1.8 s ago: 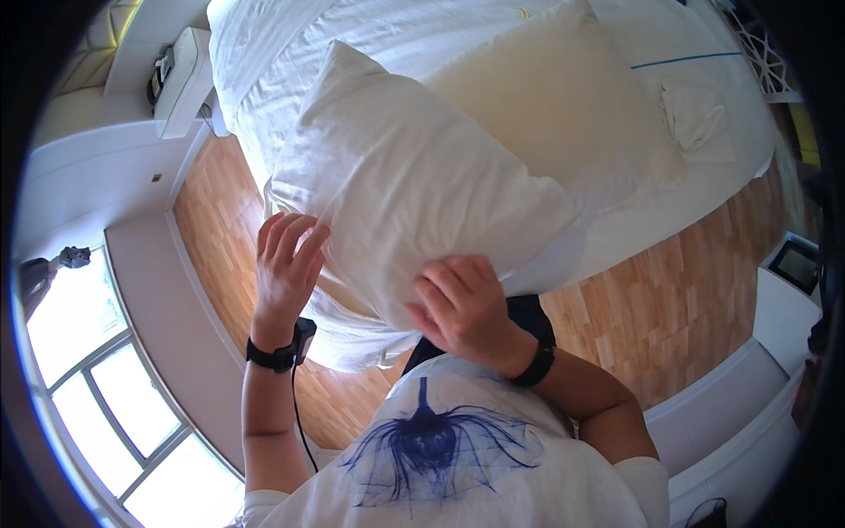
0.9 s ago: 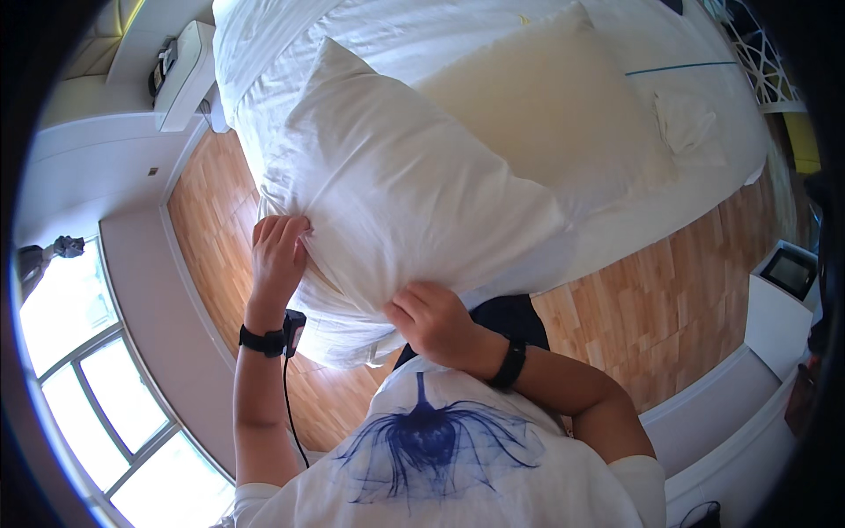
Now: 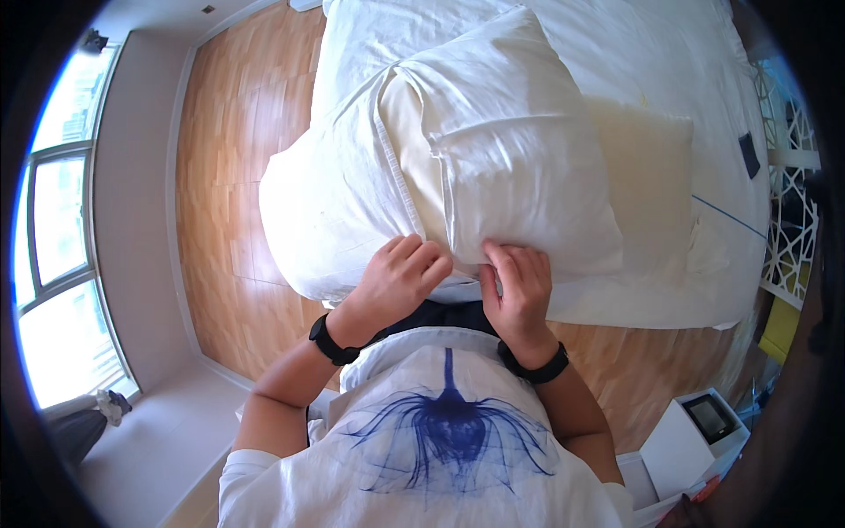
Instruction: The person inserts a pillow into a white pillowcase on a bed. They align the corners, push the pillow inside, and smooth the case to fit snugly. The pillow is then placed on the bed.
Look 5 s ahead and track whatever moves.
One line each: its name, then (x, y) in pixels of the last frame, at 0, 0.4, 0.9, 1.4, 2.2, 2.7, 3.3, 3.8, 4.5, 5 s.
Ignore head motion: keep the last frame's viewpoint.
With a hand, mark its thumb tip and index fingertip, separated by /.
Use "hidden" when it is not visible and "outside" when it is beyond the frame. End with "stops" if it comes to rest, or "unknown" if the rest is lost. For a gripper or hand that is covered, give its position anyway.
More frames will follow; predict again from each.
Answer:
pillow in white pillowcase: (442, 172) (437, 172) (454, 168) (446, 176) (437, 170) (389, 171) (402, 192) (369, 207) (422, 179) (438, 212)
left hand: (431, 279)/(437, 266) (442, 243)/(449, 232) (448, 250)/(439, 237) (383, 164)/(387, 159) (389, 124)/(381, 132) (366, 129)/(356, 119) (382, 174)/(376, 150) (336, 239)/(331, 225) (386, 286)/(388, 281) (441, 260)/(432, 187)
right hand: (489, 265)/(484, 247) (480, 278)/(479, 258) (480, 283)/(485, 270) (505, 286)/(505, 278) (519, 229)/(535, 190) (447, 240)/(436, 189) (507, 142)/(446, 72) (511, 180)/(497, 149) (507, 276)/(510, 290) (479, 341)/(485, 318)

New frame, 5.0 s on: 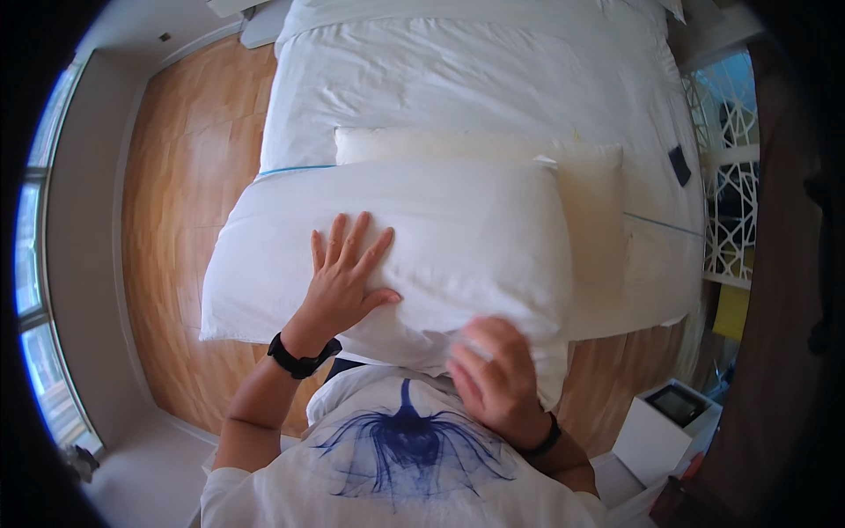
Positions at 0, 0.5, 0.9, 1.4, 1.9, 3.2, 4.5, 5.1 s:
pillow in white pillowcase: (396, 257) (404, 262) (423, 264) (447, 270) (476, 270) (486, 277) (520, 259) (495, 252)
left hand: (401, 301)/(388, 234) (397, 336)/(396, 286) (465, 247)/(476, 195) (500, 213)/(489, 186) (524, 202)/(519, 192) (526, 217)/(527, 204) (495, 166)/(501, 156) (499, 284)/(515, 250)
right hand: (449, 368)/(454, 347) (493, 349)/(521, 317) (475, 272)/(505, 237) (555, 238)/(566, 226) (541, 220)/(536, 219) (542, 245)/(539, 248) (558, 259)/(558, 255) (545, 276)/(550, 265)

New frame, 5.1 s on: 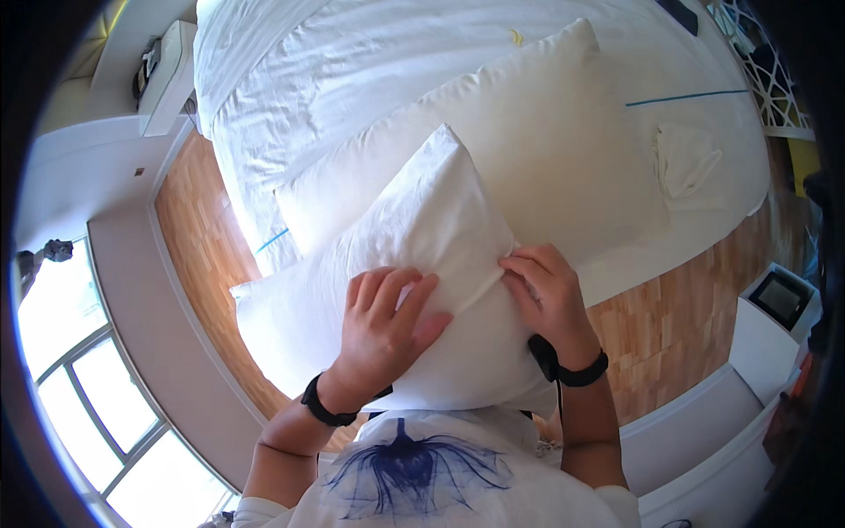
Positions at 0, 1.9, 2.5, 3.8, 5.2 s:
pillow in white pillowcase: (409, 290) (421, 310) (422, 302) (410, 267) (379, 279)
left hand: (438, 319)/(432, 279) (467, 202)/(464, 181) (453, 199)/(452, 178) (461, 299)/(448, 237) (388, 368)/(344, 337)
right hand: (513, 275)/(509, 263) (492, 197)/(494, 201) (516, 294)/(517, 271) (538, 332)/(548, 317) (416, 350)/(401, 309)

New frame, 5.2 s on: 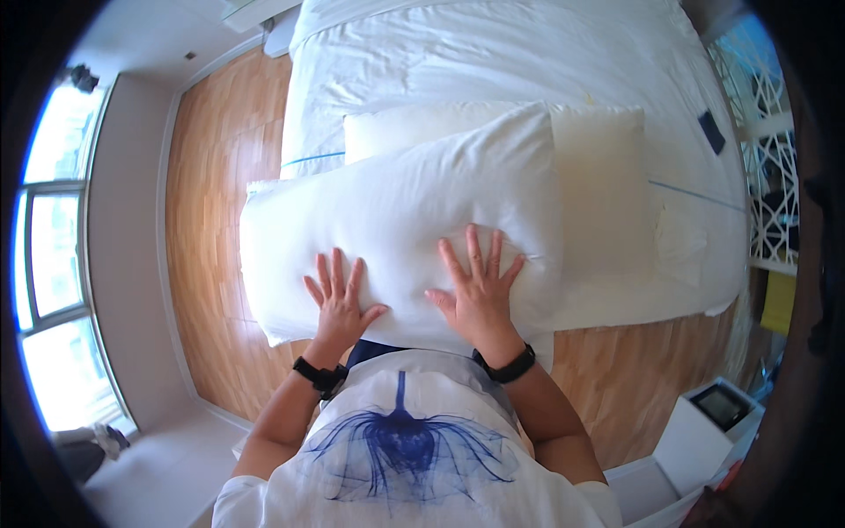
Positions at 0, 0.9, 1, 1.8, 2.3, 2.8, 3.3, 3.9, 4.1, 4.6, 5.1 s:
pillow in white pillowcase: (403, 231) (405, 242) (410, 244) (391, 138) (410, 15) stops
bare cream pillow: (574, 172) (574, 172) (574, 172) (574, 172) (574, 172) (484, 189) (462, 208) (506, 208) (496, 206) (489, 208) (484, 206)
left hand: (386, 309)/(360, 261) (310, 272)/(289, 226) (315, 257)/(304, 228) (232, 112)/(232, 109) (389, 110)/(378, 83) (376, 184)/(353, 189) (296, 226)/(294, 224) (515, 228)/(529, 180) (534, 255)/(555, 215) (524, 265)/(542, 234) (574, 263)/(596, 246)
right hand: (433, 291)/(444, 242) (442, 254)/(428, 203) (440, 240)/(430, 201) (488, 44)/(470, 35) (478, 101)/(479, 77) (465, 214)/(481, 180) (454, 264)/(467, 232) (547, 252)/(580, 240) (538, 244)/(569, 233) (536, 261)/(562, 248) (586, 267)/(603, 249)

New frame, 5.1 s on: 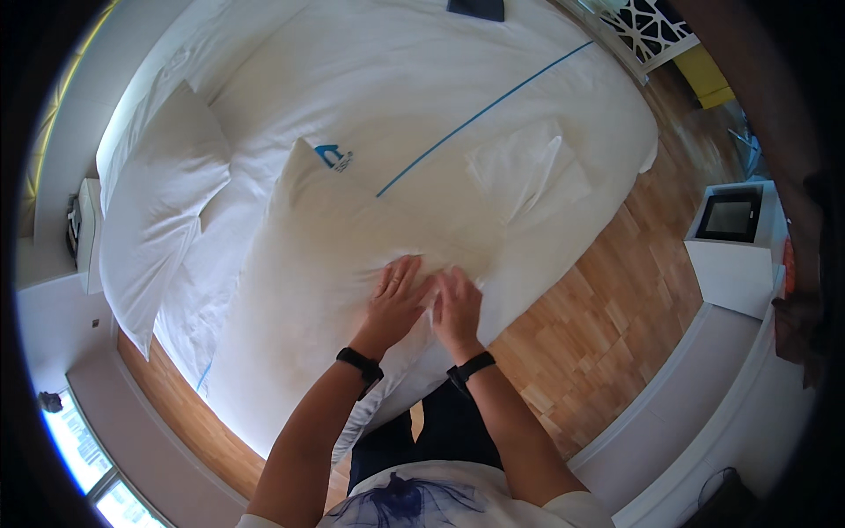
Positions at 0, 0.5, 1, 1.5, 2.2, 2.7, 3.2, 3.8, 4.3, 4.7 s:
bare cream pillow: (337, 297) (319, 298) stops
empty white pillowcase: (526, 174) (529, 170) (390, 293) (234, 469) (246, 477) (275, 498) (322, 476) (340, 408) (366, 420) (309, 458)
left hand: (422, 309)/(428, 278) (484, 241)/(493, 210) (357, 348)/(364, 338) (260, 461)/(249, 468) (278, 453)/(252, 434) (290, 476)/(226, 421) (240, 434)/(228, 431) (258, 428)/(216, 400) (337, 392)/(330, 379) (231, 489)/(226, 481)
right hand: (440, 298)/(439, 271) (521, 232)/(515, 215) (424, 378)/(398, 352) (287, 441)/(275, 445) (228, 483)/(222, 473) outside/(253, 525) outside (431, 521)/(379, 450) (497, 494)/(446, 420) (559, 252)/(556, 233)

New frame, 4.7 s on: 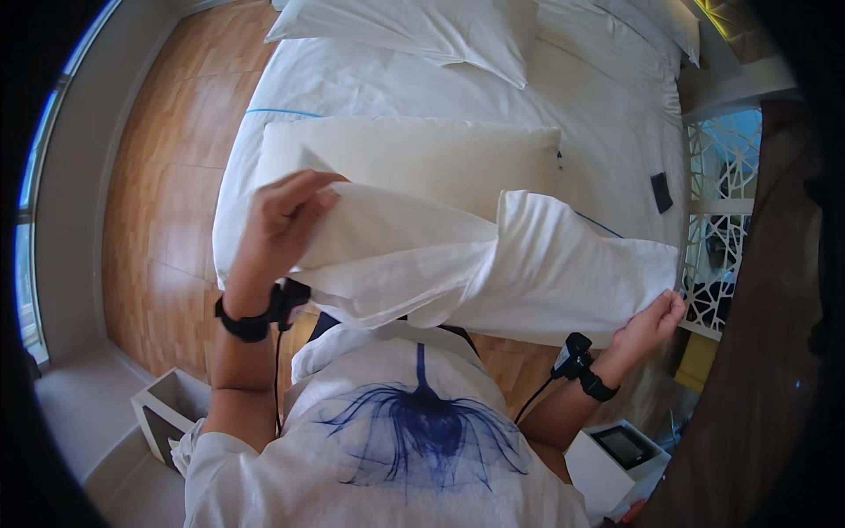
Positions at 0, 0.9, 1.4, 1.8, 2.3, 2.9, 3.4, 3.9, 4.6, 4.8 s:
empty white pillowcase: (482, 261) (406, 226) (391, 221) (347, 172) (380, 178) (373, 180) (354, 185) (363, 189) (347, 185) (336, 188)
left hand: (329, 196)/(338, 184) (328, 252)/(311, 223) (289, 250)/(282, 246) (184, 153)/(182, 146) (303, 193)/(288, 182) (271, 214)/(274, 219) (236, 173)/(215, 171) (367, 254)/(363, 241) (379, 232)/(372, 212) (312, 247)/(303, 228)
right hand: (668, 293)/(665, 290) (522, 238)/(536, 216) (448, 223)/(445, 218) (523, 156)/(524, 152) (481, 192)/(481, 178) (407, 257)/(406, 255) (430, 267)/(420, 257) (447, 227)/(445, 204) (426, 189)/(418, 181) (439, 177)/(427, 169)

